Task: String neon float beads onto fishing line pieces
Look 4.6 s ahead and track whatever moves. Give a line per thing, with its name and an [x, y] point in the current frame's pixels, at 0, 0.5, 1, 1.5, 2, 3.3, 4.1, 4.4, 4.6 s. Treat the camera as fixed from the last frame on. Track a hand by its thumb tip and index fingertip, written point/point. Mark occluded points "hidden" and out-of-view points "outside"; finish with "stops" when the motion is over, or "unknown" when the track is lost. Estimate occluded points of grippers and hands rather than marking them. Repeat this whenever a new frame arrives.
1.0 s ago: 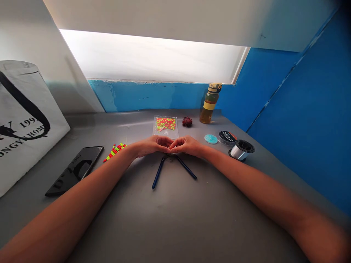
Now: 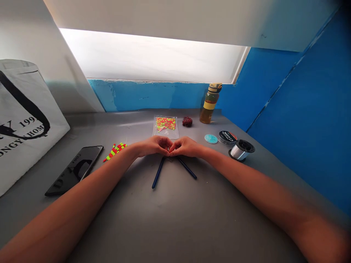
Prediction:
blue-handled cutting pliers: [171, 161] [171, 161] [171, 161] [171, 161] [171, 161] [172, 162] [188, 125] [188, 126] [190, 122]
left hand: [170, 155]/[173, 150] [170, 156]/[173, 150] [171, 147]/[174, 145] [172, 142]/[174, 142] [172, 138]/[173, 140] [171, 135]/[170, 136] [171, 138]/[170, 138] stops
right hand: [170, 155]/[169, 155] [170, 156]/[169, 156] [171, 147]/[171, 147] [172, 140]/[170, 139] [172, 139]/[172, 136] [179, 162]/[186, 161] [186, 124]/[191, 124] [188, 130]/[185, 125] [191, 126]/[185, 120]

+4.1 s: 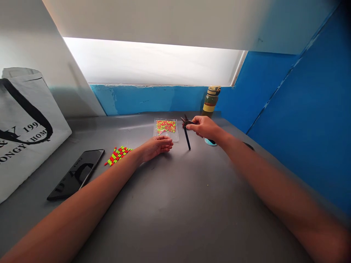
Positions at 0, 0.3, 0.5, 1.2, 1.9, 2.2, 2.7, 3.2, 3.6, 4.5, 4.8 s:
blue-handled cutting pliers: [188, 128] [188, 129] [190, 125] [190, 134] [188, 135] [183, 135] [181, 141] stops
right hand: [186, 126]/[191, 127] [188, 132]/[185, 128] [191, 129]/[185, 123] [190, 139]/[181, 127] [185, 139]/[178, 135] [185, 141]/[183, 139] [184, 145]/[183, 144] [178, 146]/[182, 147] stops

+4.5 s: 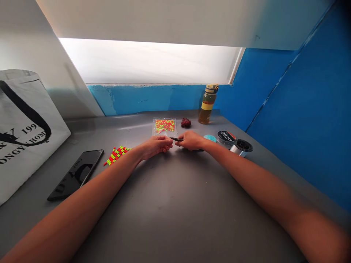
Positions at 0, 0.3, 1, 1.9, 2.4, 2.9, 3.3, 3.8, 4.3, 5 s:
left hand: [173, 141]/[172, 144] [173, 141]/[172, 144] [173, 141]/[172, 144] [176, 145]/[175, 148] [178, 147]/[177, 150] [177, 149]/[177, 151] [176, 151]/[177, 153] [177, 153]/[179, 154] [172, 158]/[175, 156] [177, 135]/[176, 137]
right hand: [176, 145]/[181, 147] [176, 145]/[181, 147] [176, 145]/[180, 146] [178, 139]/[182, 142] [178, 139]/[182, 142] [178, 140]/[182, 142] [178, 138]/[182, 141] [179, 136]/[182, 140] [178, 142]/[184, 145] [178, 138]/[184, 142]

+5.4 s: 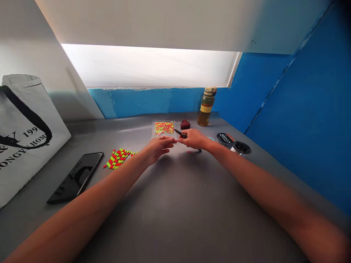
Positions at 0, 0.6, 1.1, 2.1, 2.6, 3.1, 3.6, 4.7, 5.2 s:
blue-handled cutting pliers: [183, 136] [175, 167] [175, 171] stops
left hand: [175, 139]/[174, 140] [170, 137]/[170, 138] [169, 135]/[168, 135] [158, 130]/[155, 131] [153, 130]/[150, 131] [157, 130]/[154, 130] [173, 129]/[174, 130] [163, 129]/[164, 131] [165, 131]/[163, 132]
right hand: [179, 139]/[183, 140] [167, 177]/[176, 167] [211, 152]/[204, 143] [224, 145]/[226, 137] unknown

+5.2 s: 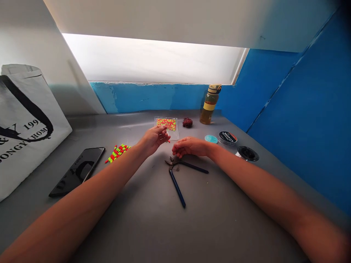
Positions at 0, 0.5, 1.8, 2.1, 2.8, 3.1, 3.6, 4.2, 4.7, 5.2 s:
left hand: [167, 128]/[165, 129] [164, 127]/[163, 128] [174, 130]/[176, 131] [166, 139]/[168, 138] [166, 142]/[166, 142] [169, 141]/[170, 142] [175, 138]/[173, 137] [170, 137]/[170, 133] stops
right hand: [175, 147]/[174, 152] [176, 149]/[175, 154] [175, 134]/[180, 138] [177, 137]/[185, 138] [177, 137]/[186, 139] [177, 137]/[186, 139] [178, 138]/[181, 140] [178, 140]/[179, 143] stops

